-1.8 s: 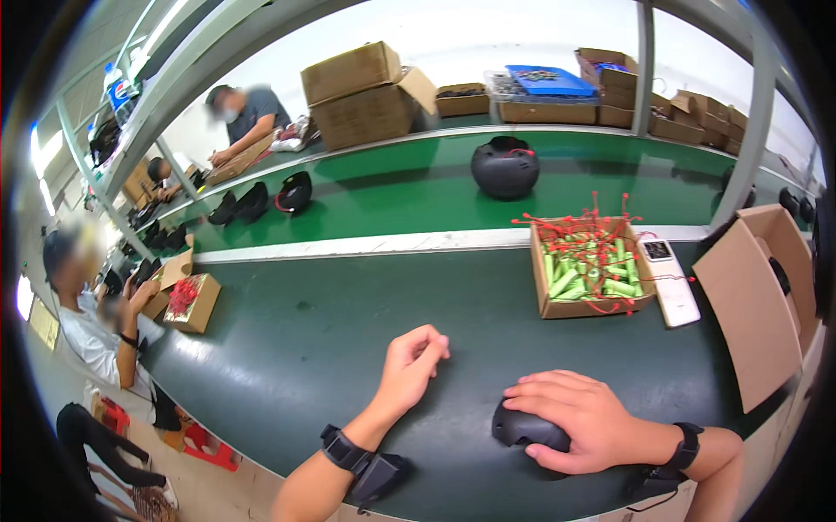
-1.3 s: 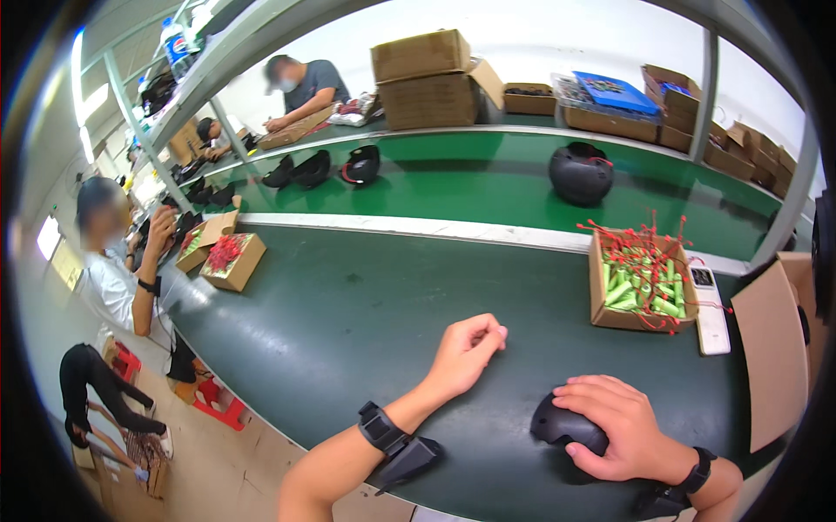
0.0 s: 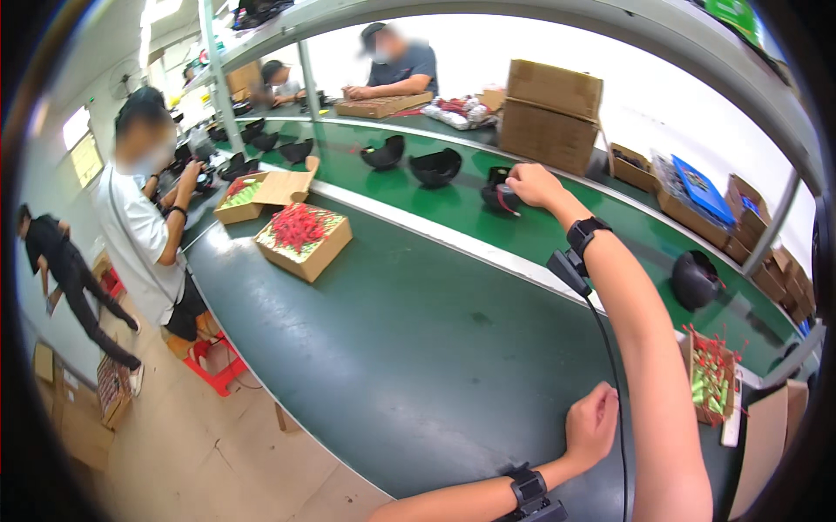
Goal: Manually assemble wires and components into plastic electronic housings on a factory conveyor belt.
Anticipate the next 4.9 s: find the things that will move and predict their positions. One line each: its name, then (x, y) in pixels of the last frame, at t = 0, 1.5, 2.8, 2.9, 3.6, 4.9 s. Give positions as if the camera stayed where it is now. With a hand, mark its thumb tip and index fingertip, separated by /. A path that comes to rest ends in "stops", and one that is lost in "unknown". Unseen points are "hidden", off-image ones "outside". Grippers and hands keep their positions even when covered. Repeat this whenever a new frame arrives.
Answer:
black housing half with wires and battery: (500, 193) (611, 245) (648, 467) (650, 467) (646, 473) (643, 480)
left hand: (610, 389)/(609, 402) (610, 370)/(609, 374) (625, 504)/(649, 471) (627, 504)/(651, 471) (655, 478)/(656, 466) (652, 481)/(661, 473)
right hand: (504, 183)/(510, 178) (627, 222)/(623, 236) (662, 487)/(674, 484) (663, 487)/(676, 482) (671, 463)/(675, 447) (672, 475)/(680, 436)

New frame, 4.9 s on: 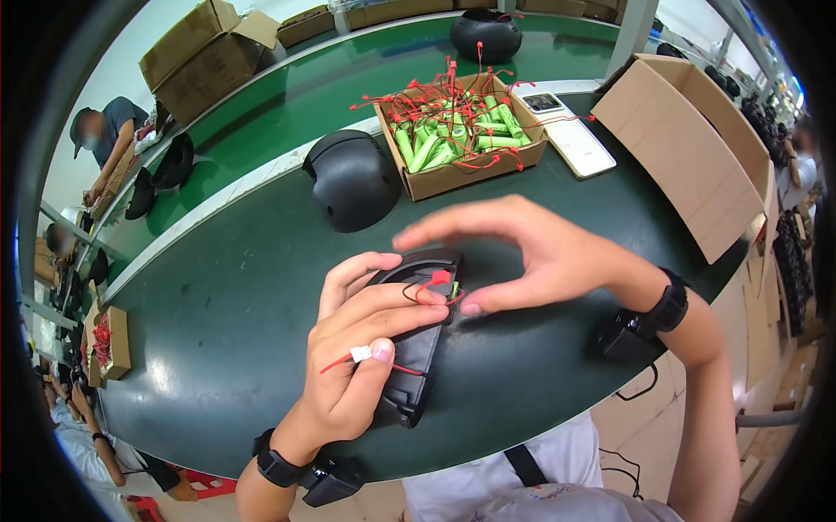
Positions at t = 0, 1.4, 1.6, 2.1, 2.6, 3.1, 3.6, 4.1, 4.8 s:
empty black plastic housing half: (353, 180) (353, 180) (353, 180) (345, 192) (356, 249) (370, 261) (398, 295) (394, 256) (379, 251)
black housing half with wires and battery: (415, 334) (408, 341) (392, 332) (277, 276) (303, 272) (318, 281) (343, 300) (340, 248) (323, 247)
left hand: (393, 345)/(437, 311) (384, 347)/(425, 304) (352, 330)/(392, 290) (234, 264)/(257, 238) (258, 262)/(273, 231) (269, 275)/(292, 240) (294, 295)/(321, 259) (356, 327)/(270, 213) (354, 329)/(284, 203)
right hand: (465, 302)/(410, 241) (445, 306)/(407, 255) (420, 293)/(384, 242) (321, 175)/(332, 147) (351, 225)/(335, 187) (351, 258)/(323, 191) (354, 210)/(316, 206) (386, 175)/(353, 171) (356, 289)/(307, 167)

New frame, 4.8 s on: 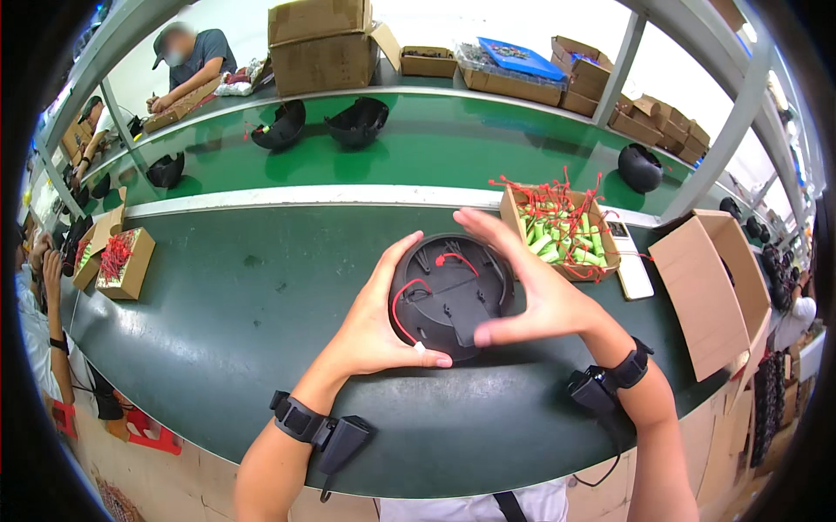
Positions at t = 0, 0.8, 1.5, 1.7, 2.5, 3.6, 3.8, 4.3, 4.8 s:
empty black plastic housing half: (475, 307) (459, 125) (514, 138) stops
black housing half with wires and battery: (427, 284) (442, 117) (492, 131) stops
empty black plastic housing half: (357, 123) (357, 123) (357, 123) (367, 105) (338, 141) (473, 237) stops
black housing half with wires and battery: (280, 125) (280, 125) (280, 125) (280, 125) (301, 136) (424, 327) (451, 326) (455, 332) (458, 400)
left hand: (451, 364)/(420, 236) (420, 296)/(403, 254) (415, 293)/(413, 276) (412, 293)/(409, 277) (349, 251)/(362, 240) (413, 303)/(428, 254) (422, 316)/(428, 257) (437, 328)/(424, 263) (403, 274)/(407, 324)
right hand: (477, 334)/(463, 220) (434, 133)/(471, 85) (351, 120)/(360, 104) (361, 120)/(361, 97) (350, 146)/(354, 138) (502, 304)/(500, 284) (465, 385)/(472, 364) (476, 359)/(466, 349) (454, 395)/(460, 401)

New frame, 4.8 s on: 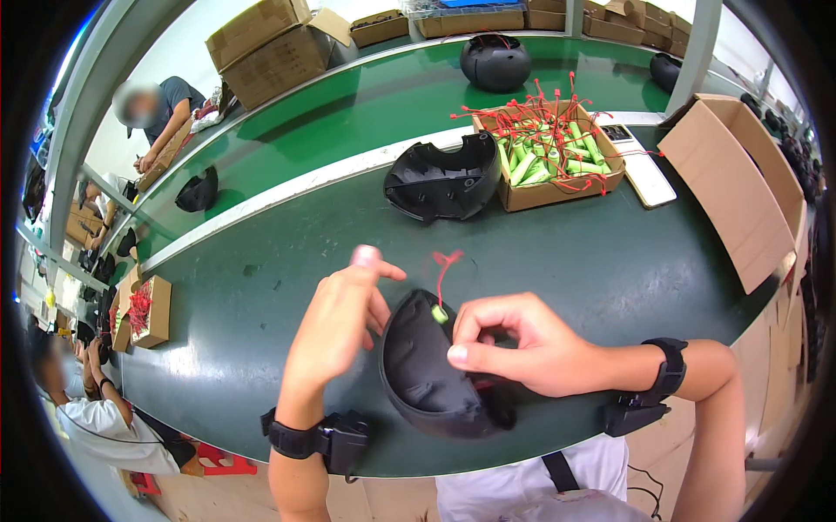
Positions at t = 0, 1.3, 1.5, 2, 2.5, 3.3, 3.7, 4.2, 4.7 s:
black housing half with wires and battery: (438, 368) (381, 428) (353, 409) (442, 349) (434, 347) (482, 325) (485, 321) (473, 353) (493, 321)
left hand: (365, 240)/(401, 291) (522, 329)/(505, 310) (490, 331)/(483, 306) (460, 339)/(474, 314) (455, 339)/(472, 310) (455, 334)/(476, 302) (452, 331)/(484, 307) (444, 334)/(461, 318) (447, 328)/(485, 294)
right hand: (450, 359)/(462, 364) (546, 292)/(543, 282) (543, 318)/(527, 301) (519, 340)/(517, 329) (505, 333)/(511, 325) (520, 283)/(528, 262) (549, 284)/(543, 267) (485, 329)/(475, 312) (505, 290)/(466, 243)

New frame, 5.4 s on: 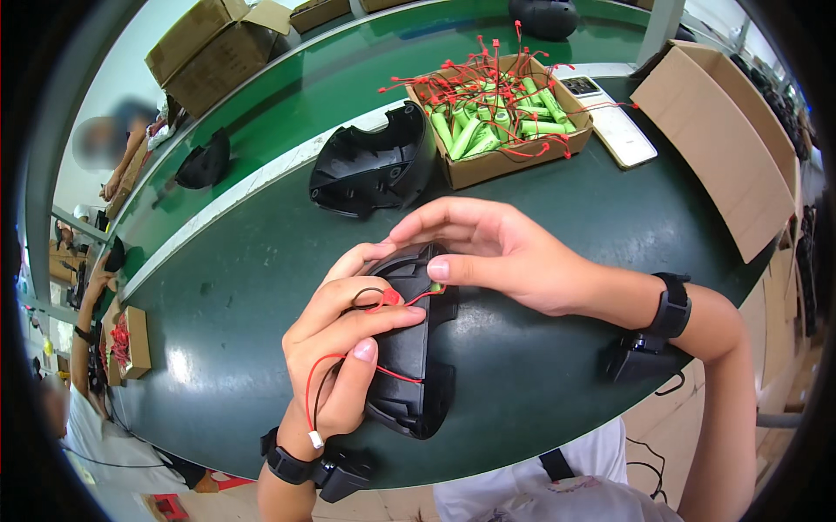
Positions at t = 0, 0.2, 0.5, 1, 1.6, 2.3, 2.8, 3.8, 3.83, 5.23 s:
empty black plastic housing half: (372, 162) (372, 162) (372, 162) (372, 162) (397, 247) (427, 276) (395, 305) (383, 311) (379, 313) (197, 119)
black housing half with wires and battery: (409, 342) (409, 342) (399, 346) (286, 308) (216, 369) (177, 466) (285, 341) (322, 318) (321, 318) (181, 134)
left hand: (370, 343)/(415, 311) (372, 342)/(415, 303) (372, 343)/(412, 298) (281, 300)/(292, 263) (289, 251)/(298, 226) (347, 274)/(359, 253) (325, 296)/(345, 267) (342, 338)/(370, 293) (334, 332)/(362, 286) (267, 221)/(288, 247)
right hand: (431, 276)/(396, 236) (434, 288)/(403, 242) (435, 301)/(401, 241) (437, 206)/(422, 142) (456, 190)/(464, 157) (386, 154)/(367, 195) (392, 282)/(370, 206) (424, 221)/(370, 231) (425, 220)/(371, 229) (209, 144)/(217, 81)

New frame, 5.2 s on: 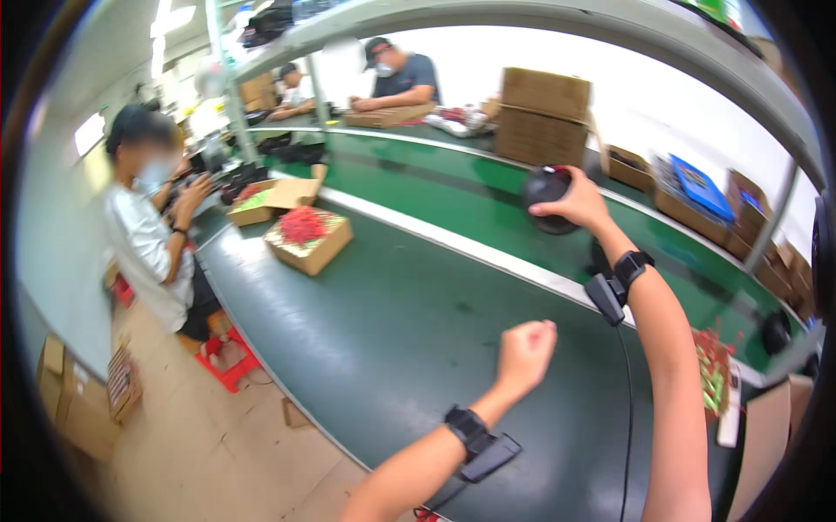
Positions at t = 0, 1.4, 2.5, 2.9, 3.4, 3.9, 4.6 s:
empty black plastic housing half: (563, 205) (604, 279) stops
black housing half with wires and battery: (541, 196) (578, 262) stops
empty black plastic housing half: hidden (600, 316) (585, 359) (589, 357) (594, 348) (592, 352) (586, 354)
left hand: (547, 321)/(537, 346) (592, 356)/(583, 297) (585, 390)/(600, 342) (585, 387)/(591, 348) (586, 384)/(593, 348) (585, 388)/(600, 336) (582, 387)/(592, 339)
right hand: (534, 215)/(562, 172) (636, 374)/(625, 351) (614, 447)/(613, 428) (616, 445)/(614, 423) (621, 430)/(617, 410) (620, 434)/(616, 417) (617, 443)/(615, 425)

